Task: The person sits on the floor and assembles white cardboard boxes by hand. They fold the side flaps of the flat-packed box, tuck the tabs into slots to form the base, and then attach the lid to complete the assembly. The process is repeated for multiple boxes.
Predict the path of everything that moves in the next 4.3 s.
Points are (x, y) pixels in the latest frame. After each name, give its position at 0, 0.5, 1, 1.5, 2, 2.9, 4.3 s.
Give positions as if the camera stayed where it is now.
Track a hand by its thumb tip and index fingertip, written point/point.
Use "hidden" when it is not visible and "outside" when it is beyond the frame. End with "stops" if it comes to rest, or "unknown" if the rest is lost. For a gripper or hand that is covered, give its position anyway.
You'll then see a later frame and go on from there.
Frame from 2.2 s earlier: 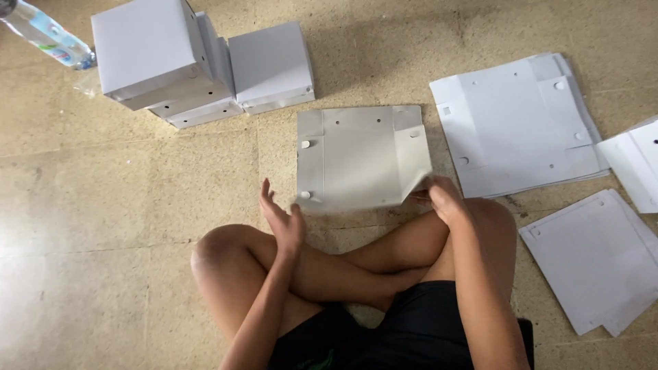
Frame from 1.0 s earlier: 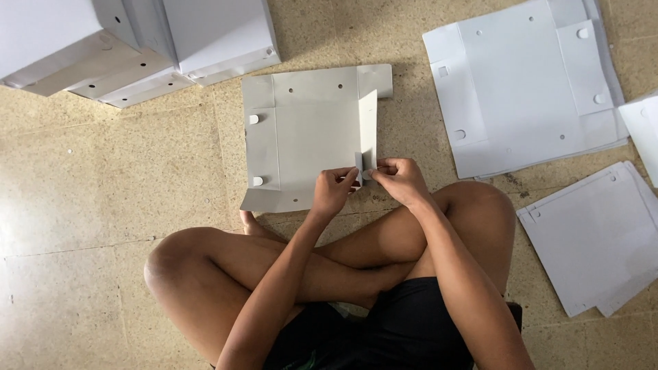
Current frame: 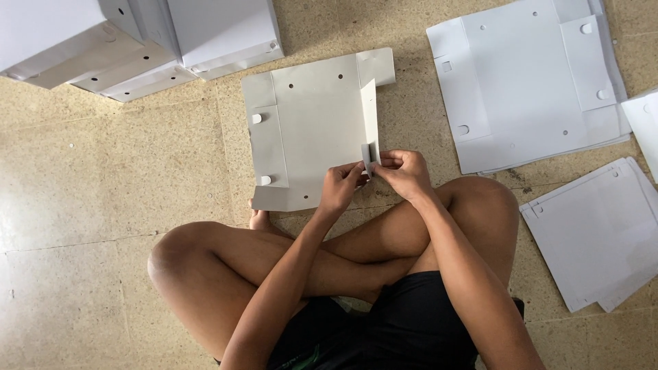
white cardboard box base: (315, 132) (308, 130) (325, 163) (319, 159) (316, 168) (317, 164) (315, 144)
left hand: (364, 163)/(370, 162) (366, 168)/(368, 161) (363, 173)/(367, 169) (402, 93)/(396, 79) (363, 142)/(361, 138) (367, 134)/(368, 126) (371, 177)/(362, 153)
right hand: (368, 166)/(374, 157) (372, 164)/(372, 158) (375, 141)/(379, 140) (382, 143)/(384, 148) (378, 129)/(380, 130) (377, 128)/(377, 132) (383, 147)/(393, 122)

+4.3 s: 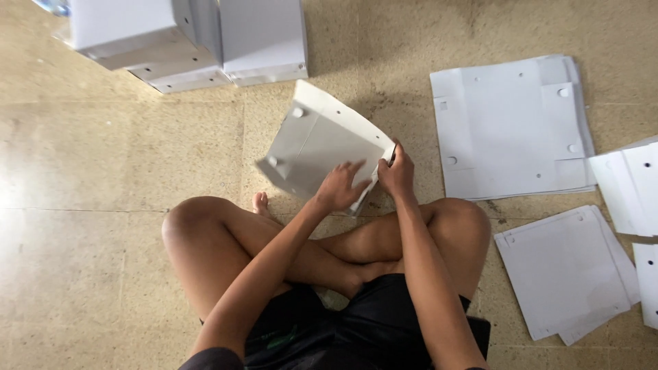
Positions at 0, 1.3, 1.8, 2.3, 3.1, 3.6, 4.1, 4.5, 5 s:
white cardboard box base: (327, 147) (364, 150) (336, 155) (339, 149) (327, 147) (322, 145) (320, 147) stops
left hand: (370, 180)/(366, 161) (338, 178)/(342, 185) (379, 195)/(374, 180) (367, 189)/(361, 195) (362, 182)/(346, 149) (358, 174)/(351, 146) (359, 175)/(358, 171) (358, 177)/(358, 173) (360, 174)/(363, 171)
right hand: (384, 158)/(395, 140) (394, 188)/(396, 196) (371, 205)/(370, 201) (385, 169)/(386, 185) (364, 181)/(380, 172) (367, 170)/(370, 170) (359, 175)/(365, 166) (362, 178)/(370, 170) (369, 172)/(367, 170)

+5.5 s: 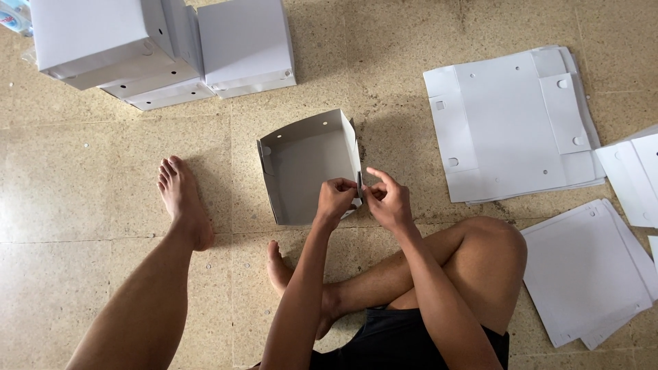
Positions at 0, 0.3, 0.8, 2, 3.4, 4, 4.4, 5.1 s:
white cardboard box base: (309, 168) (311, 169) (324, 193) (320, 198) (325, 200) (324, 203) (328, 207) (333, 194)
left hand: (357, 191)/(360, 186) (357, 195)/(358, 189) (368, 206)/(366, 201) (362, 174)/(365, 164) (368, 173)/(362, 163) (366, 176)/(370, 173) (291, 164)/(288, 153) (269, 154)/(268, 142)
right hand: (366, 189)/(368, 170) (358, 194)/(362, 179) (374, 184)/(374, 174) (374, 173)/(372, 177) (371, 170)/(372, 169) (368, 176)/(372, 169) (365, 166)/(350, 154) (367, 145)/(363, 135)

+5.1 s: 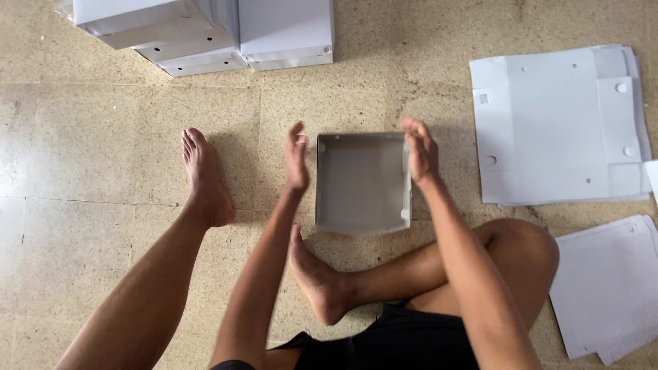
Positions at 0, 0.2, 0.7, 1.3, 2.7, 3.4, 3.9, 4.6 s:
white cardboard box base: (363, 182) (382, 167) (377, 149) (376, 142) (316, 133) (254, 136) stops
white cardboard box lid: (607, 288) (607, 288) (607, 288) (607, 288) (607, 288) (607, 288) (607, 288) outside
left hand: (304, 134)/(301, 121) (324, 220)/(307, 166) (350, 197)/(336, 171) (346, 189)/(336, 167) (200, 163)/(194, 161) (427, 192)/(438, 169) (539, 270)/(566, 275) (520, 198)/(533, 163)
right hand: (407, 133)/(402, 122) (412, 210)/(435, 160) (410, 201)/(419, 206) (412, 200)/(422, 204) (351, 169)/(357, 179) (547, 214)/(554, 199) (571, 313)/(604, 297) outside

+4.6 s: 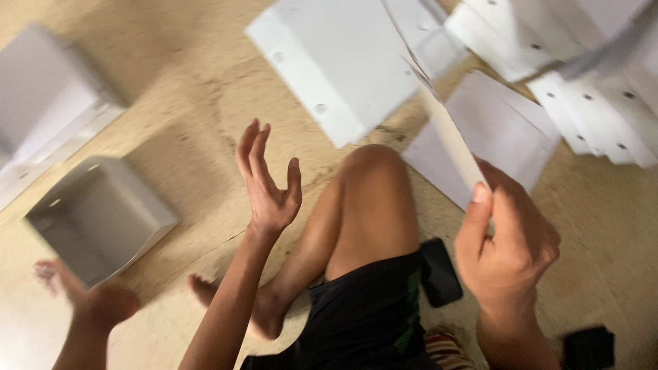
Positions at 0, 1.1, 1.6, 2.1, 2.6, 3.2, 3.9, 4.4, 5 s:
white cardboard box lid: (442, 121) (234, 154) (222, 162) (244, 176) (252, 196) (246, 205) stops
left hand: (291, 160)/(267, 128) (255, 197)/(260, 194) (257, 190)/(258, 196) (279, 162)/(276, 151) (259, 144)/(261, 143) (248, 161)/(246, 153) (244, 160)/(246, 156) (248, 157)/(250, 155) (248, 156)/(250, 152)
right hand: (490, 188)/(480, 168) (271, 164)/(276, 162) (261, 162)/(268, 163) (275, 147)/(272, 135) (266, 149)/(260, 137) (254, 151)/(251, 140) (254, 154)/(253, 140) (253, 150)/(257, 135) (255, 154)/(254, 144)

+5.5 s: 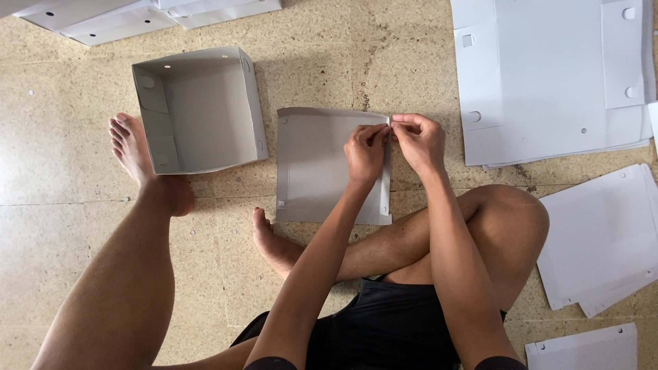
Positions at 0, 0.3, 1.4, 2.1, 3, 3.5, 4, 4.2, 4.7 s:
white cardboard box lid: (333, 165) (334, 163) (336, 77) (330, 80) (317, 103) stops
left hand: (382, 128)/(385, 125) (379, 140)/(381, 118) (367, 139)/(362, 136) (372, 138)/(375, 130) (372, 142)/(376, 134) stops
right hand: (396, 127)/(393, 117) (392, 125)/(394, 117) (374, 143)/(387, 122) (377, 141)/(379, 122) (382, 141)/(389, 127) (381, 139)/(392, 125) (377, 146)/(387, 129) (379, 143)/(387, 128) (378, 146)/(381, 135)

